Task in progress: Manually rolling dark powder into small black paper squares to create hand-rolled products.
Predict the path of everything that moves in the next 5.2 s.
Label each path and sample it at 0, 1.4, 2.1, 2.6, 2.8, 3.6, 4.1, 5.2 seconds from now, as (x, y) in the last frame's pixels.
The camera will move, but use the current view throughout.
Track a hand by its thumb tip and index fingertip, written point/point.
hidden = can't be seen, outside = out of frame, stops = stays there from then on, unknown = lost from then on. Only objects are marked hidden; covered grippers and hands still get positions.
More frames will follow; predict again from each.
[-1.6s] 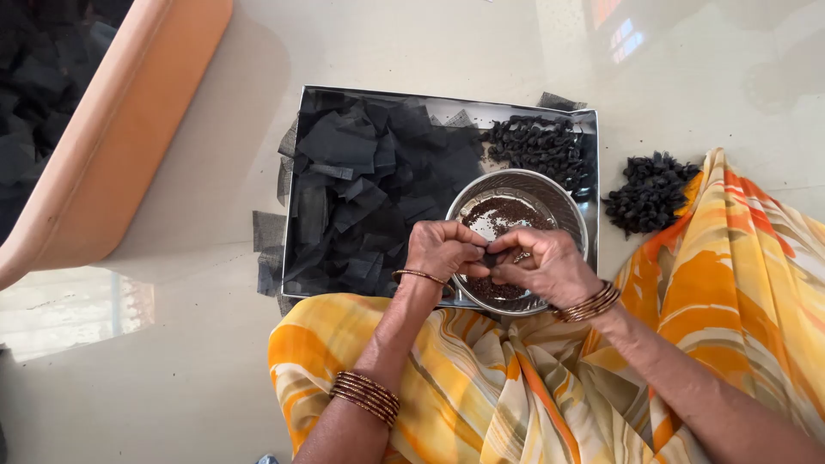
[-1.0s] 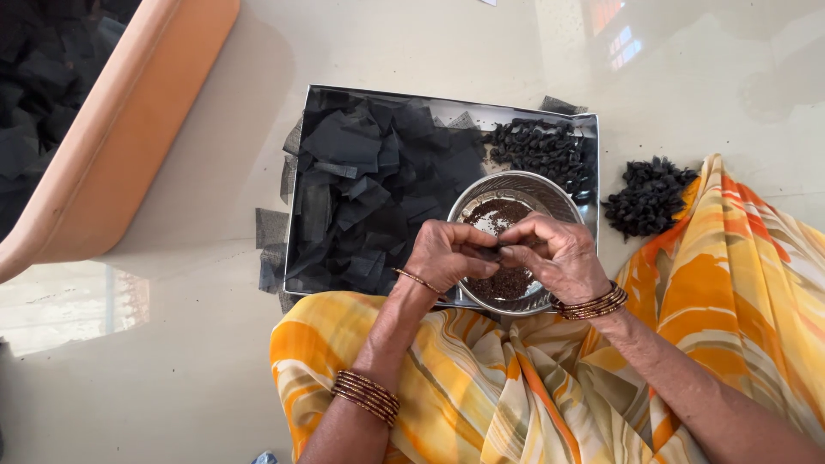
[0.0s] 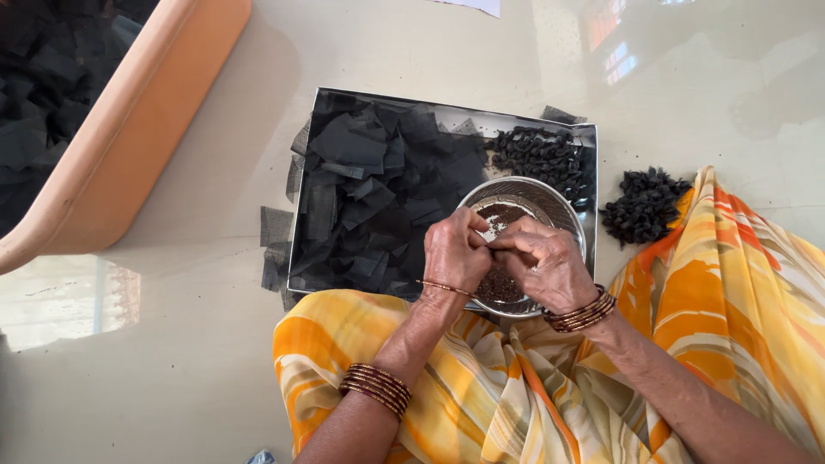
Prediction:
small black paper square: (490, 247) (492, 240) (497, 243) (500, 265) (503, 260) (503, 274) (505, 265) (509, 265)
left hand: (482, 246)/(482, 230) (478, 241)/(479, 233) (491, 244)/(491, 240) (496, 258)/(498, 250) (492, 255)/(495, 248) (496, 274)/(498, 262) (495, 265)/(497, 256) (499, 267)/(499, 259)
right hand: (505, 255)/(493, 241) (501, 234)/(502, 237) (500, 248)/(489, 239) (509, 252)/(513, 253) (511, 251)/(506, 251) (515, 284)/(510, 265) (503, 283)/(512, 259) (525, 258)/(519, 256)

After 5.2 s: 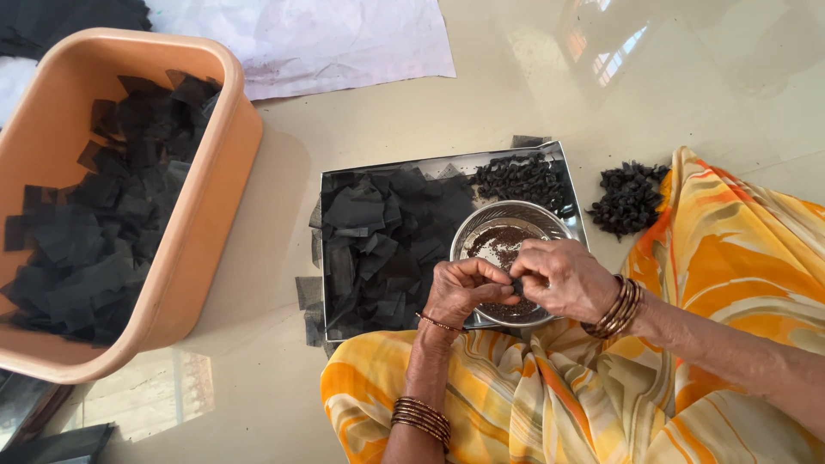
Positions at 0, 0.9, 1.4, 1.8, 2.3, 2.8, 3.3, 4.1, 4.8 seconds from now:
small black paper square: (516, 285) (508, 275) (513, 283) (506, 278) (498, 284) (522, 305) (523, 295) (521, 298) (524, 285)
left hand: (507, 289)/(505, 282) (499, 282)/(494, 270) (501, 286)/(498, 276) (500, 282)/(496, 267) (491, 285)/(495, 275) (510, 301)/(510, 289) (519, 301)/(514, 295) (513, 300)/(510, 297) (515, 290)/(518, 287)
right hand: (527, 275)/(522, 275) (522, 277)/(516, 267) (522, 280)/(523, 272) (514, 279)/(511, 272) (514, 303)/(486, 275) (522, 298)/(526, 291) (527, 294)/(529, 291) (539, 305)/(534, 297) (534, 302)/(522, 290)

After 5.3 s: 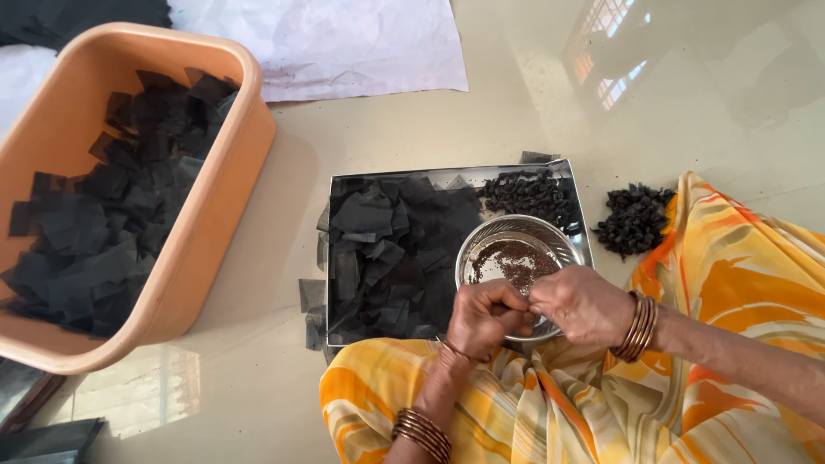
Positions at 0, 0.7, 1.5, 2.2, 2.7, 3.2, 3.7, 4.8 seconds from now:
small black paper square: (532, 309) (528, 308) (543, 299) (530, 311) (524, 281) (537, 297) (521, 285) (528, 287)
left hand: (526, 314)/(524, 312) (524, 306)/(521, 305) (525, 310)/(536, 303) (526, 316)/(526, 314) (519, 288)/(525, 289) (531, 302)/(535, 303) (526, 287)/(520, 294) (525, 293)/(525, 294)
right hand: (532, 310)/(557, 308) (538, 314)/(530, 296) (546, 296)/(550, 309) (548, 308)/(557, 312) (546, 290)/(525, 273) (546, 319)/(564, 312) (539, 301)/(517, 284) (537, 281)/(533, 276)

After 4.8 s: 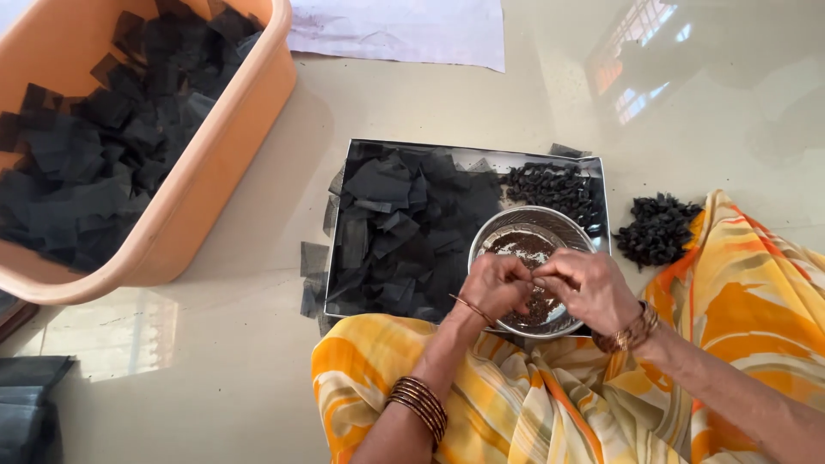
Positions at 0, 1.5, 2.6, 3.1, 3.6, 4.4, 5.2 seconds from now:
small black paper square: hidden hidden (418, 225) (484, 254) (512, 265) (518, 275) (519, 281)
left hand: (529, 286)/(529, 287) (436, 260)/(438, 254) (390, 210)/(392, 215) (465, 228)/(466, 232) (504, 255)/(512, 255) (508, 268)/(514, 262) (502, 276)/(501, 274)
right hand: (542, 275)/(538, 270) (520, 174)/(539, 178) (509, 301)/(519, 300) (542, 267)/(535, 265) (528, 257)/(526, 258) (544, 262)/(540, 257) (533, 266)/(530, 269)

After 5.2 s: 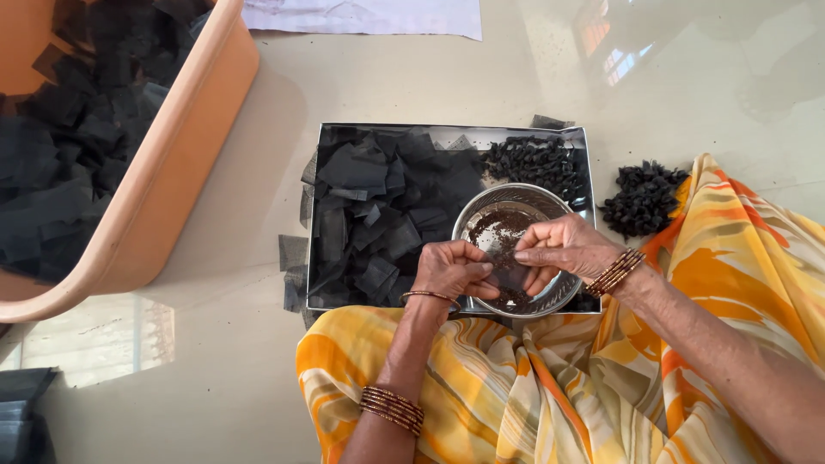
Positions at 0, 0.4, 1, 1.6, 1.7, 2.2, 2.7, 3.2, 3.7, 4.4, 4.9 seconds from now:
small black paper square: (507, 271) (503, 266) (503, 262) (493, 269) (493, 273) (490, 267) (492, 266) (499, 262) (509, 270) (515, 267) (530, 271)
left hand: (490, 265)/(489, 264) (481, 253)/(486, 247) (487, 259)/(487, 249) (488, 268)/(484, 265) (486, 271)/(481, 267) (483, 264)/(477, 257) (484, 266)/(471, 253) (487, 253)/(492, 254) (502, 264)/(506, 264) (507, 271)/(508, 262) (526, 275)/(524, 274)
right hand: (521, 255)/(518, 258) (525, 256)/(514, 252) (520, 261)/(507, 248) (505, 271)/(494, 269) (505, 275)/(495, 269) (501, 271)/(485, 266) (493, 276)/(490, 269) (500, 261)/(498, 256) (514, 262)/(510, 258) (536, 288)/(519, 269) (532, 269)/(526, 270)

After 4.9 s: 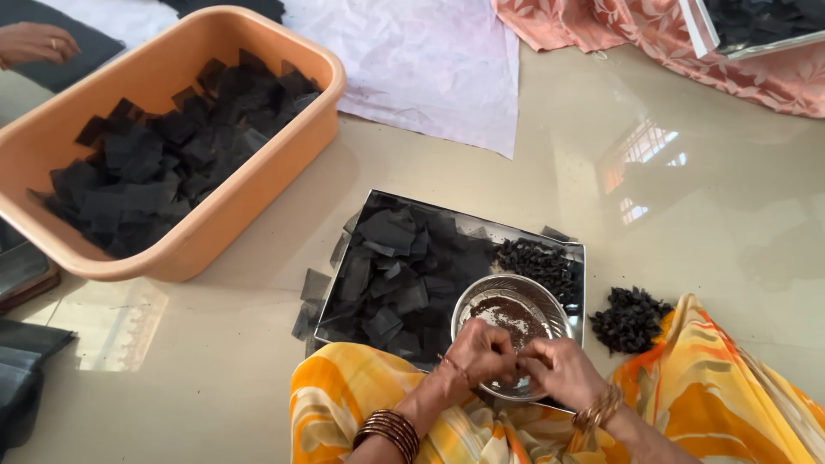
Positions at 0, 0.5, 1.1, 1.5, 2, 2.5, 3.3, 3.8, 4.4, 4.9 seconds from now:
small black paper square: (518, 363) (518, 376) (516, 367) (517, 377) (510, 359) (517, 385) (519, 371) (523, 388) (514, 369) (517, 372)
left hand: (513, 365)/(512, 363) (514, 383)/(515, 381) (508, 371)/(507, 367) (510, 377)/(516, 375) (500, 365)/(509, 368) (504, 395)/(511, 390) (512, 373)/(511, 376) (516, 389)/(519, 394) (509, 369)/(510, 371) (513, 366)/(513, 370)
right hand: (520, 362)/(515, 363) (526, 379)/(514, 384) (537, 386)/(521, 369) (523, 374)/(526, 385) (531, 382)/(508, 357) (530, 396)/(530, 403) (541, 380)/(524, 360) (521, 389)/(524, 398) (543, 381)/(515, 360) (525, 371)/(522, 371)

